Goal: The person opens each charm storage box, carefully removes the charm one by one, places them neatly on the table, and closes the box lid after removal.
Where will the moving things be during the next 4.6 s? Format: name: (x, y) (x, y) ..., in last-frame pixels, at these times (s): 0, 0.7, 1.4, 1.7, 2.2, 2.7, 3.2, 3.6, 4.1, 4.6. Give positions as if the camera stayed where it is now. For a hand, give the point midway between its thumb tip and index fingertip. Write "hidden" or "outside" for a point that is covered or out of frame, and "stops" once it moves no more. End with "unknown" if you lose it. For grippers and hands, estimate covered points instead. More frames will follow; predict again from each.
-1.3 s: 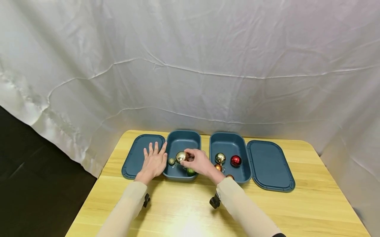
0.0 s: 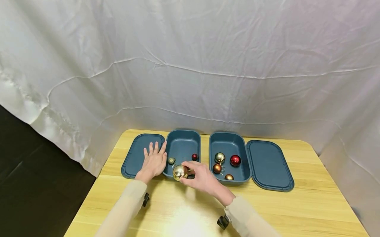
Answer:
large shiny gold bauble: (180, 173) (182, 192) (184, 199) stops
right hand: (181, 172) (183, 192) (185, 199) (185, 198) stops

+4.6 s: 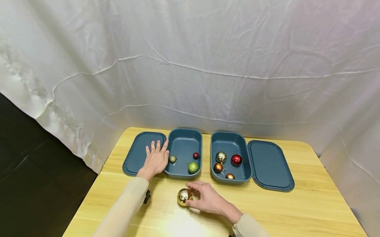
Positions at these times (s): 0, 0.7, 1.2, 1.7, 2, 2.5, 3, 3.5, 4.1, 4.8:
small gold glitter bauble: (173, 159) (173, 159) (173, 159) (173, 159) (173, 159) (173, 159) (172, 158) (173, 155) (182, 151) (188, 162)
right hand: (187, 194) (186, 183) (180, 159) (178, 154) (177, 154) (175, 157) (173, 158) (173, 155) (182, 151) (189, 163)

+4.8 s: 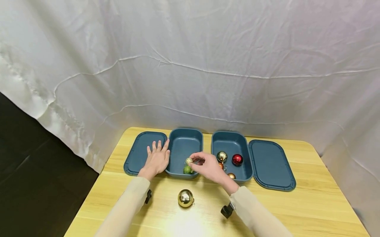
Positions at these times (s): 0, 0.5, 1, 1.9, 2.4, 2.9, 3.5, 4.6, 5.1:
small gold glitter bauble: (189, 161) (197, 175) (203, 187) (205, 201) stops
right hand: (190, 163) (198, 176) (203, 188) (205, 202) (205, 203) (206, 204) (205, 200) (192, 164) (187, 166)

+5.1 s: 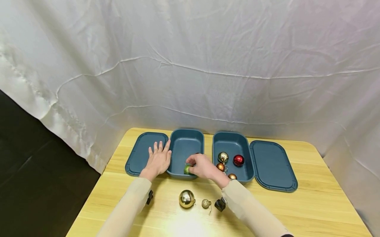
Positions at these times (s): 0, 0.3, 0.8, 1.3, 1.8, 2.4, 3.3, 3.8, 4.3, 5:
green glitter bauble: (188, 170) (182, 169) (177, 170) (175, 169) (175, 169) (180, 166) (191, 162) (197, 166) (204, 176) (214, 188)
right hand: (188, 167) (186, 168) (181, 168) (178, 169) (179, 169) (182, 166) (193, 163) (199, 167) (206, 177) (215, 190)

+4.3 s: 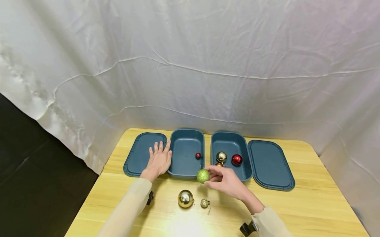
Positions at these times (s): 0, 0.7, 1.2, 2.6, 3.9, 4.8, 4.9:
green glitter bauble: (203, 176) (213, 188) (215, 192) (222, 200) stops
right hand: (205, 177) (214, 189) (217, 193) (224, 199) (224, 200) (212, 162) (209, 158)

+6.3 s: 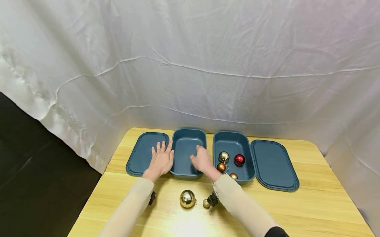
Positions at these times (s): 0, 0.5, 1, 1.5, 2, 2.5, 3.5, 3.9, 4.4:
small red bauble: (197, 155) (194, 155) (189, 154) (185, 154) (183, 154) (183, 154) (188, 150) (193, 152) (201, 155)
right hand: (196, 150) (193, 152) (190, 153) (187, 154) (185, 153) (184, 153) (189, 151) (194, 153) (201, 156)

